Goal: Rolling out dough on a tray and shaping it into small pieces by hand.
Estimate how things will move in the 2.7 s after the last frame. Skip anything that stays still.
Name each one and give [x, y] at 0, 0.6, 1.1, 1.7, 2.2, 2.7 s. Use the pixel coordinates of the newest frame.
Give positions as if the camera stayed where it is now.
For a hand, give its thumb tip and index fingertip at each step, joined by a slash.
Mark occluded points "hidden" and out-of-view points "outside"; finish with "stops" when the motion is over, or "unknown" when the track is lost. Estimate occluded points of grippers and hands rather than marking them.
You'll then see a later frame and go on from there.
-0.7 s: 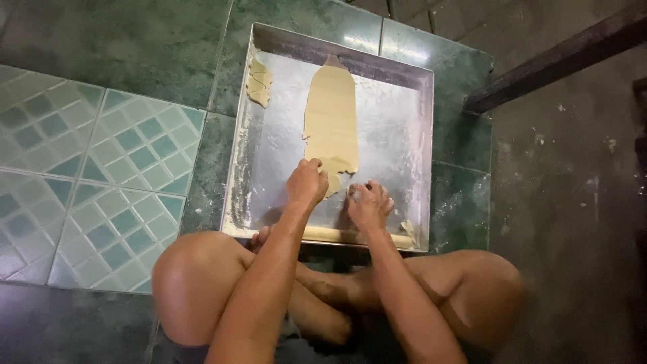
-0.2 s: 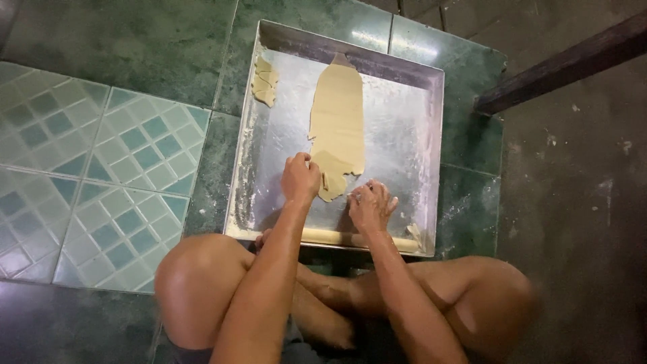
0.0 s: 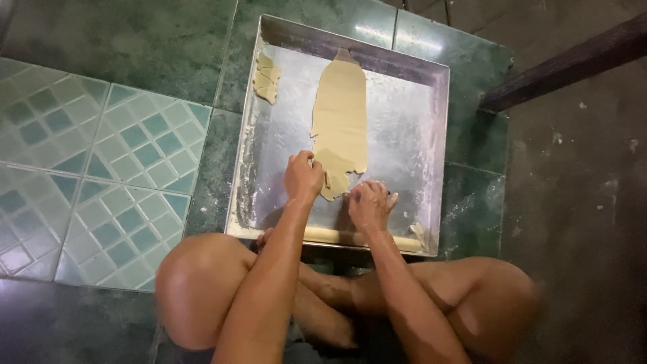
small metal cookie cutter: [363, 190] [391, 186] [391, 186] [391, 186] [391, 186] [404, 177]
left hand: [316, 164]/[313, 159] [329, 179]/[323, 172] [325, 179]/[318, 177] [326, 175]/[319, 179] stops
right hand: [351, 196]/[354, 195] [341, 178]/[342, 177] [342, 179]/[342, 178] [343, 175]/[344, 174] [366, 171]/[370, 173] [387, 177]/[391, 175]

